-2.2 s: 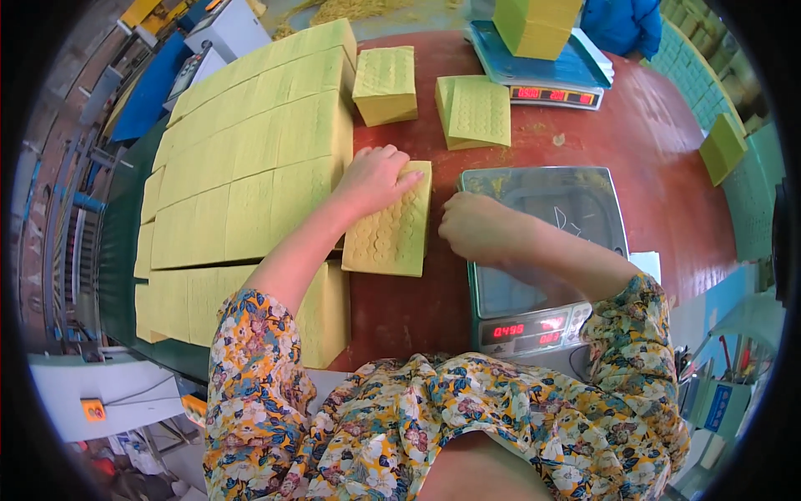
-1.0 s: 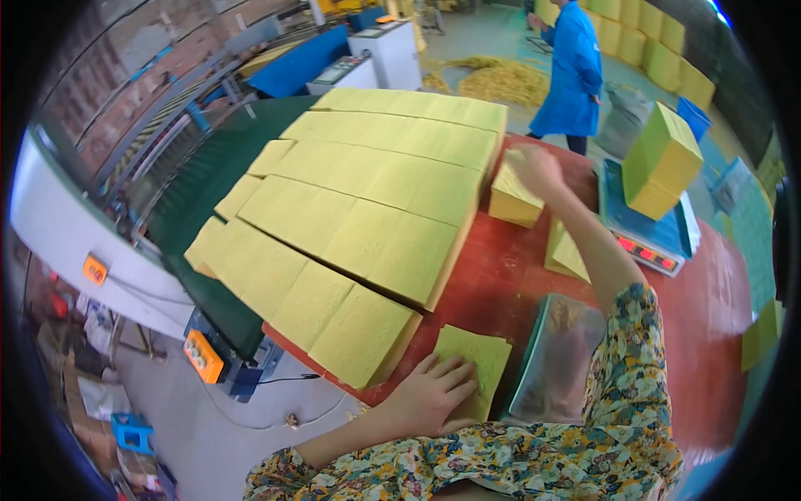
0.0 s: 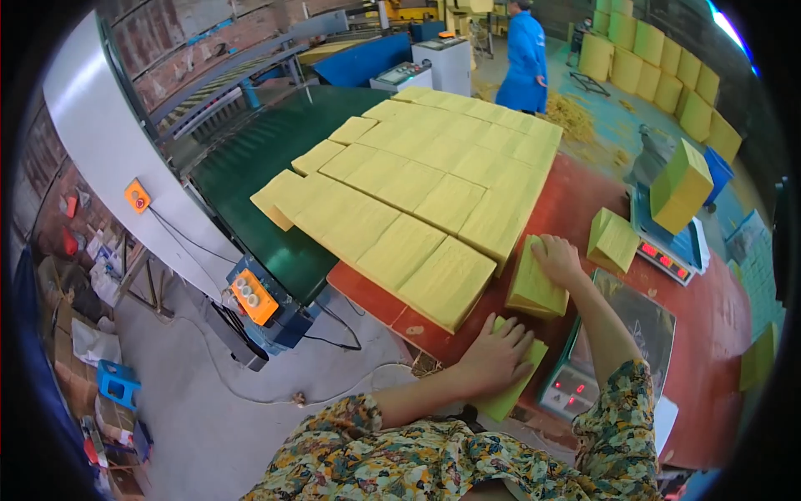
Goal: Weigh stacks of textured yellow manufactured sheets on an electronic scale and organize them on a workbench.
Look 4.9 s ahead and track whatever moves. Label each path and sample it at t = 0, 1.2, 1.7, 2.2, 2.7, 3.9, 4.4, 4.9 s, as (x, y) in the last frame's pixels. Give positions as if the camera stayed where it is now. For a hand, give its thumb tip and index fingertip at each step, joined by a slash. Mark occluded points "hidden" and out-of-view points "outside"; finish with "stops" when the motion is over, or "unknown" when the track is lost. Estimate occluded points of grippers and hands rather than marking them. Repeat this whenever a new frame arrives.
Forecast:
stack of yellow embossed sheets: (511, 369) (456, 373) (646, 336) (633, 325) (662, 316) (652, 320) stops
stack of yellow embossed sheets: (539, 278) (550, 277) (550, 277) (550, 277) (550, 277) (526, 304) (505, 341) (487, 357)
left hand: (529, 364)/(528, 330) (441, 354)/(440, 324) (622, 321)/(621, 307) (619, 290)/(607, 299) (638, 279)/(646, 293) (533, 326)/(540, 275) (488, 405)/(488, 372) (473, 394)/(487, 382)
right hand: (534, 250)/(544, 243) (477, 398)/(464, 388) (678, 340)/(660, 341) (666, 336)/(654, 326) (678, 316)/(689, 293) (601, 386)/(606, 364) (514, 312)/(512, 291) (502, 340)/(511, 327)

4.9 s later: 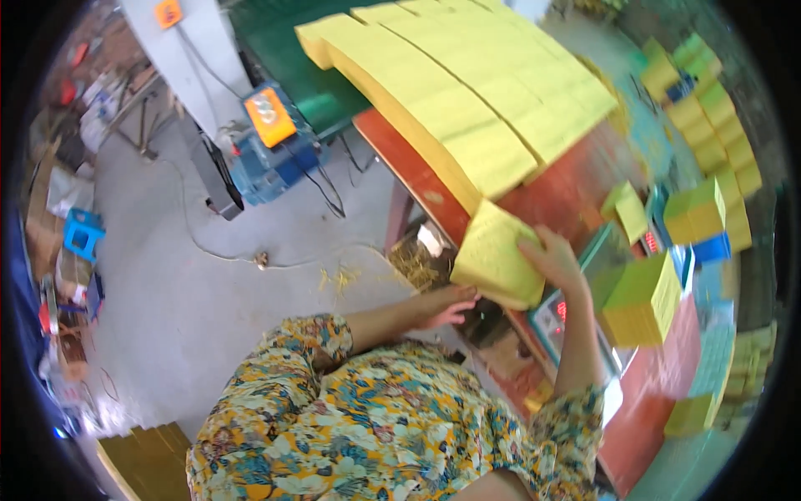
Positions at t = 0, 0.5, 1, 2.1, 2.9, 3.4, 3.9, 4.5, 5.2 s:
stack of yellow embossed sheets: (499, 256) (498, 269) (518, 271) (511, 237) (510, 239) (512, 238) (513, 239) (499, 249) (625, 253)
left hand: (470, 291)/(478, 287) (483, 275)/(462, 248) (513, 283)/(484, 233) (470, 233)/(483, 203) (488, 247)/(497, 218) (481, 241)/(496, 202) (491, 244)/(487, 194) (522, 205)/(517, 212) (619, 199)/(622, 213)
right hand: (521, 244)/(528, 238) (529, 278)/(534, 285) (575, 277)/(554, 265) (562, 267)/(544, 249) (549, 267)/(529, 250) (556, 267)/(535, 247) (558, 262)/(533, 242) (541, 269)/(518, 246) (647, 297)/(629, 276)

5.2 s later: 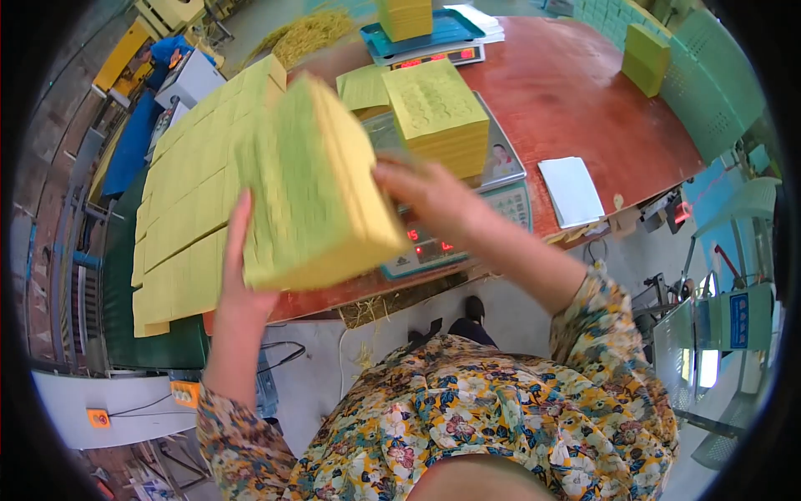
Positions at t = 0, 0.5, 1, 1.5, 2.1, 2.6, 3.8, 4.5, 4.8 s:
stack of yellow embossed sheets: (437, 119) (437, 119) (437, 119) (437, 119) (437, 119) (429, 161) (436, 153) stops
stack of yellow embossed sheets: (318, 185) (425, 58) (428, 65) (429, 63) (438, 50) (411, 71) (418, 63) stops
left hand: (244, 203)/(277, 179) (362, 19)/(392, 46) (372, 31)/(392, 62) (343, 39)/(390, 44) (336, 20)/(377, 24) (371, 112)/(374, 106) (342, 289)/(359, 292) (460, 280)/(466, 287) (539, 257)/(540, 263)
right hand: (374, 169)/(368, 165) (458, 47)/(445, 62) (456, 61)/(450, 81) (514, 24)/(490, 20) (458, 10)/(435, 9) (465, 85)/(449, 79) (497, 286)/(486, 280) (504, 286)/(492, 282) (557, 280)/(547, 277)

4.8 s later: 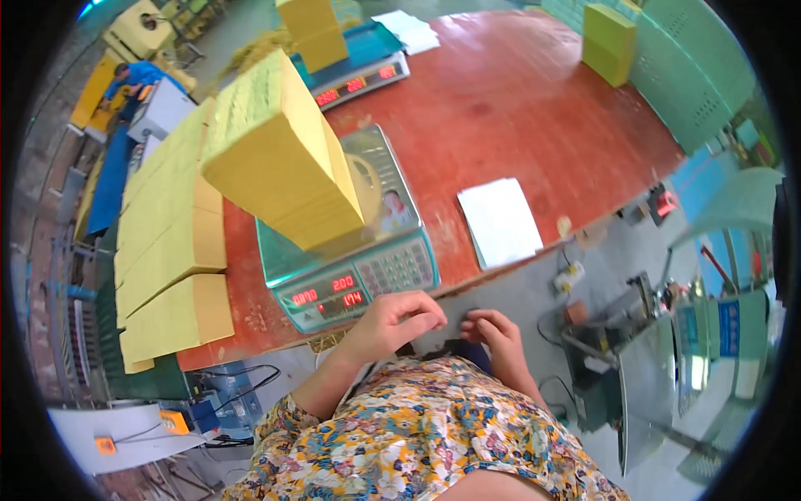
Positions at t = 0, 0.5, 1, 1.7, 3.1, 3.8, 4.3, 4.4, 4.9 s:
thin bunch of yellow embossed sheets: hidden hidden (286, 135) (245, 124) (196, 130) (267, 96) (254, 103) stops
left hand: (431, 316)/(436, 320) (197, 277)/(210, 278) (278, 129)/(269, 124) (236, 136)/(238, 145) (152, 146)/(167, 162) (226, 103)/(227, 123) (213, 118)/(217, 139) (188, 152)/(196, 172) (193, 280)/(204, 295)
right hand: (481, 322)/(471, 318) (512, 225)/(502, 223) (463, 314)/(456, 313) (411, 308)/(402, 305) (253, 94)/(262, 88) (303, 69)/(305, 54) (303, 58)/(300, 41) (332, 55)/(323, 37) (439, 177)/(429, 157)

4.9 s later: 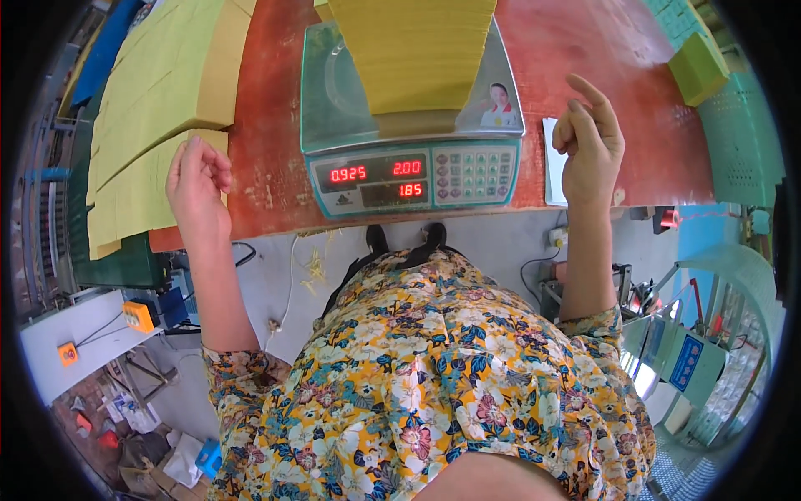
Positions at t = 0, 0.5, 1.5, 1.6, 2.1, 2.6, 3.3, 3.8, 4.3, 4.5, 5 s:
few yellow embossed sheets: hidden hidden outside outside outside outside (307, 212) (263, 13) outside outside outside
left hand: (196, 137)/(208, 159) (233, 115)/(245, 138) (318, 0)/outside (336, 1)/outside (358, 9)/(351, 6) outside (365, 270)/(351, 252) (199, 89)/(220, 101) outside outside outside
right hand: (574, 106)/(568, 80) (573, 110)/(564, 88) (583, 131)/(575, 117) (584, 138)/(574, 125) (546, 134)/(541, 122) (530, 142)/(520, 129) (361, 211)/(339, 196) (370, 68)/(366, 36) outside outside outside

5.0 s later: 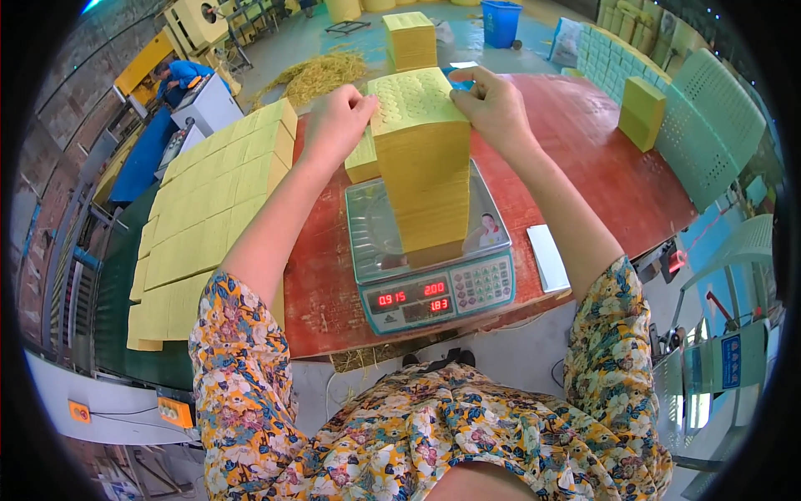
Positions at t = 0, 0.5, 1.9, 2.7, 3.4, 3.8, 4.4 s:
stack of yellow embossed sheets: (432, 222) (432, 222) (432, 222) (423, 254) (469, 247) (588, 197) (624, 152)
stack of yellow embossed sheets: (422, 148) (422, 148) (422, 148) (376, 191) (422, 184) (565, 145) (623, 110)
few yellow embossed sheets: (416, 100) (418, 98) hidden (360, 161) (391, 152) (561, 126) (624, 95)
left hand: (375, 100)/(362, 109) (427, 133)/(429, 104) (262, 192)/(269, 172) (365, 137)/(373, 155) (383, 141)/(403, 152) (572, 120)/(569, 134) (627, 96)/(615, 111)
right hand: (457, 97)/(457, 80) (466, 98)/(460, 93) (506, 208)/(492, 204) (441, 172)/(418, 190) (487, 262)/(467, 257) (603, 187)/(588, 190) (625, 171)/(628, 165)

